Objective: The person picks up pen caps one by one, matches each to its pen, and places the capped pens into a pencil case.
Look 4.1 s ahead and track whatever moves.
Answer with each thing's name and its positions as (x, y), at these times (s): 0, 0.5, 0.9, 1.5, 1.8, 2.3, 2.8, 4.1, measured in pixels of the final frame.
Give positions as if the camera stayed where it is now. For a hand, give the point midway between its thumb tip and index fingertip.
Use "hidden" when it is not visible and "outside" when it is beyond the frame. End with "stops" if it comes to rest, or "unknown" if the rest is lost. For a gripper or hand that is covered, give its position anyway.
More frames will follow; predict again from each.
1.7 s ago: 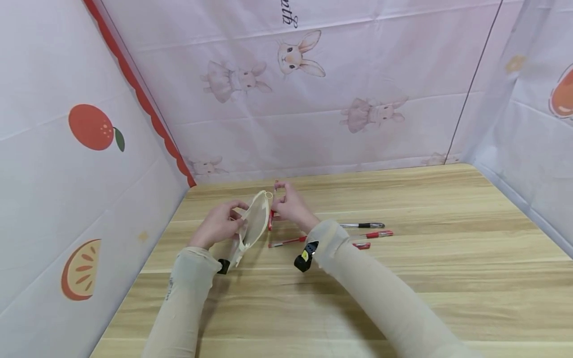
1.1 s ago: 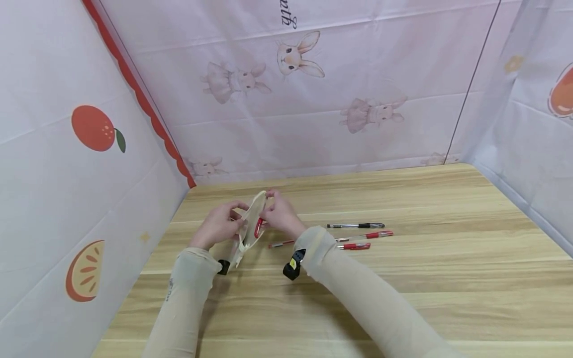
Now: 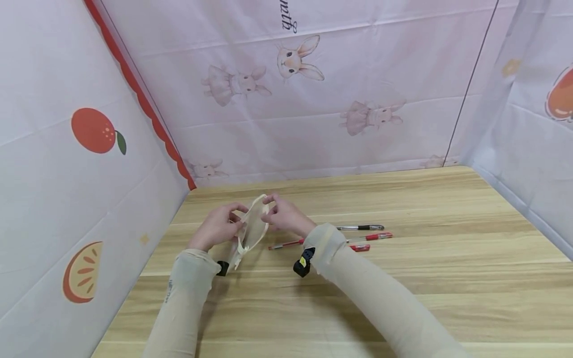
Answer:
right hand: (258, 210) (271, 212) (288, 213) (320, 215) (333, 216) (342, 222) (343, 225) (342, 217)

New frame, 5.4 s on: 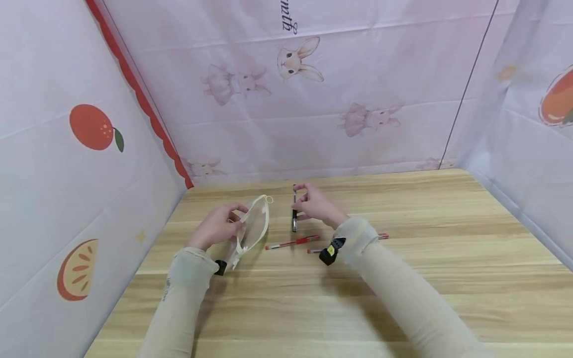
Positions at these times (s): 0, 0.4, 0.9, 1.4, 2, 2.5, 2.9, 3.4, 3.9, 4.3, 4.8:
black gel pen: (295, 208) (279, 210) (260, 219) (248, 231) (247, 235) (246, 237) (246, 239) stops
red gel pen: (293, 242) (293, 242) (293, 242) (293, 242) (293, 242) (293, 242) (293, 242) (293, 242) (293, 242) (293, 242) (306, 242)
right hand: (289, 197) (275, 198) (257, 206) (253, 212) (255, 213) (260, 214) (267, 215) (275, 222) (284, 231) (286, 238) (290, 240)

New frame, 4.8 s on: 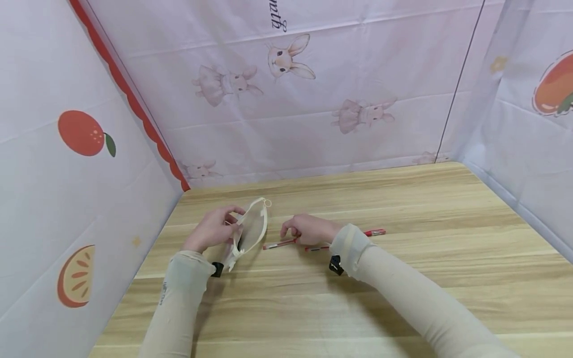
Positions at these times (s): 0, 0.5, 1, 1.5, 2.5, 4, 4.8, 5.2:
red gel pen: (289, 242) (289, 240) (294, 240) (297, 226) (276, 221) (255, 226) (246, 232) (243, 238)
right hand: (287, 240) (288, 240) (289, 236) (293, 224) (268, 215) (248, 221) stops

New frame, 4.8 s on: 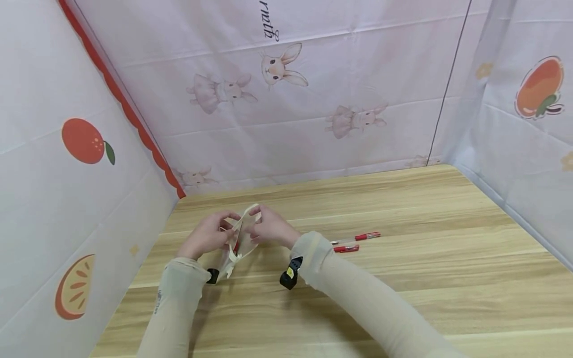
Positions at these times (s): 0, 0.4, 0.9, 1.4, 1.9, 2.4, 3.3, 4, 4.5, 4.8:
right hand: (243, 223) (246, 224) (251, 225) (260, 224) (273, 223) (287, 222) (325, 226) (341, 239) (346, 238) (345, 236)

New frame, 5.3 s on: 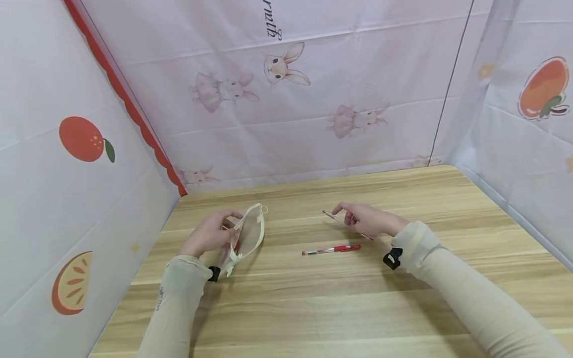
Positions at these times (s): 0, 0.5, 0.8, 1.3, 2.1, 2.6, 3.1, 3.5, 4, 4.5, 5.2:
red gel pen: (348, 226) (338, 221) (331, 220) (314, 216) (284, 217) (269, 221) (258, 227) (251, 230) (247, 231) (245, 231) (238, 235)
right hand: (337, 221) (328, 215) (321, 213) (308, 212) (283, 210) (269, 212) (258, 217) (253, 219) (251, 219) stops

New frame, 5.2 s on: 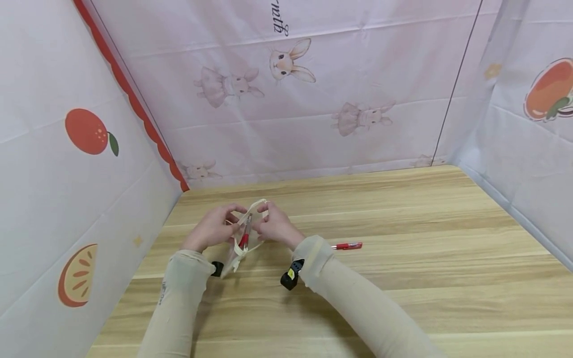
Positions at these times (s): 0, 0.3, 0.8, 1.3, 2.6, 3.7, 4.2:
cream mesh pencil case: (246, 234) (247, 234) (249, 233) (250, 234) (252, 234) (254, 235) (259, 237)
left hand: (242, 219) (242, 219) (242, 219) (242, 219) (243, 220) (248, 223) (255, 223)
right hand: (251, 219) (254, 220) (267, 222) (277, 228) (309, 239) (327, 244) (321, 232)

